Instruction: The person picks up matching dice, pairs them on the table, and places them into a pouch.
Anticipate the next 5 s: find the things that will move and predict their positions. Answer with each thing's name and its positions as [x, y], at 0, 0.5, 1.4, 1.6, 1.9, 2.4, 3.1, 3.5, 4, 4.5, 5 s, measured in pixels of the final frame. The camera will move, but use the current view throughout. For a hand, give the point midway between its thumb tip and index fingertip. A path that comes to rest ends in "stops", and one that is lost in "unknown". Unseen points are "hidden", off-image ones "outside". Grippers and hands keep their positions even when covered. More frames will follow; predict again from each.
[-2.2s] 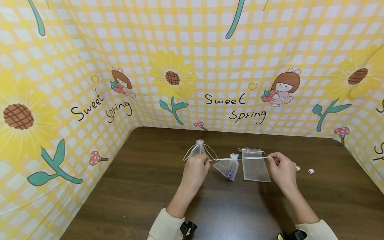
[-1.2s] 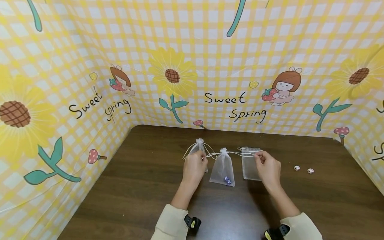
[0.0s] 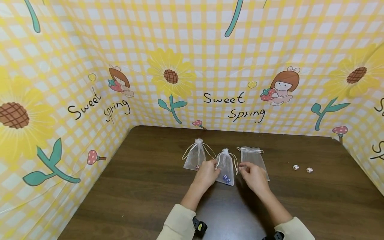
white die: [310, 170] [310, 170] [309, 170] [309, 170] [309, 170] [309, 171] [290, 174] [266, 192] [262, 200] stops
left hand: [212, 165] [224, 153] [249, 169] [246, 174] stops
right hand: [233, 165] [255, 159] [284, 163] [299, 164] [303, 165] [301, 168] [282, 173] [259, 191] [254, 199] [259, 182] [277, 162]

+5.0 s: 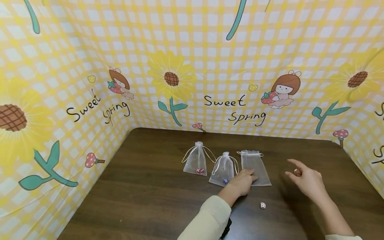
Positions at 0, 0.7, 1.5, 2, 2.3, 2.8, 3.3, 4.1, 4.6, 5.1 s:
white die: [296, 171] [296, 171] [297, 174] [293, 172] [288, 178] [280, 193] [275, 203] [274, 207] stops
right hand: [279, 165] [288, 166] [287, 170] [283, 171] [278, 176] [270, 191] [265, 203] [263, 206] [266, 203] [270, 192]

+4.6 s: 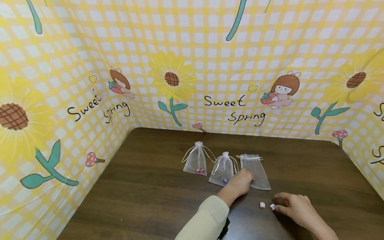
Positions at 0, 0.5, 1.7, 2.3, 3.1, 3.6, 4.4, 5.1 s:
sheer white drawstring pouch: [254, 171] [259, 169] [264, 188] [263, 184] [260, 186] [260, 189] [242, 169] [241, 169]
left hand: [243, 181] [249, 176] [253, 196] [257, 198] [241, 168] [239, 180] [231, 169] [229, 169]
right hand: [266, 202] [269, 192] [262, 176] [265, 174] [263, 180] [262, 183] [262, 203] [264, 206]

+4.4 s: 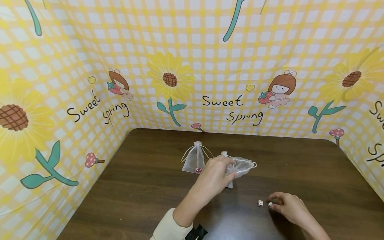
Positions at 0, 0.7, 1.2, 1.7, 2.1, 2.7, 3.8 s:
sheer white drawstring pouch: [239, 167] [238, 167] [238, 168] [240, 172] [242, 175] [242, 181] [238, 176]
white die: [271, 205] [272, 206] [273, 197] [271, 178] [263, 167] [246, 176] [232, 188]
left hand: [229, 167] [227, 168] [227, 168] [228, 171] [231, 174] [233, 175] [227, 168]
right hand: [260, 201] [262, 204] [263, 196] [262, 176] [254, 168] [240, 171] [253, 177]

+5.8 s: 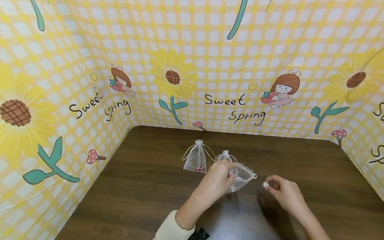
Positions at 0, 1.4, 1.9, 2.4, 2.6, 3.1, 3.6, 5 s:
sheer white drawstring pouch: [241, 177] [242, 183] [242, 183] [242, 185] [243, 184] [243, 183] [243, 184] [247, 181]
white die: [266, 185] [250, 174] hidden hidden hidden hidden hidden hidden
left hand: [229, 168] [234, 175] [233, 174] [232, 174] [232, 174] [231, 173] [233, 175] [222, 170]
right hand: [257, 184] [243, 173] [241, 174] [243, 173] [248, 171] [249, 178] [247, 185] [264, 173]

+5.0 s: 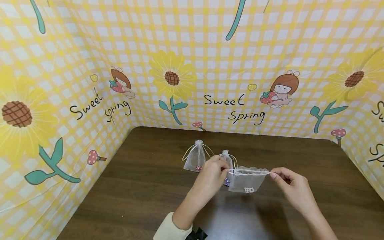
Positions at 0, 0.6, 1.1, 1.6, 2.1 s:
left hand: [221, 169] [214, 166] [206, 163] [201, 161] unknown
right hand: [263, 173] [271, 170] [278, 171] [281, 171] unknown

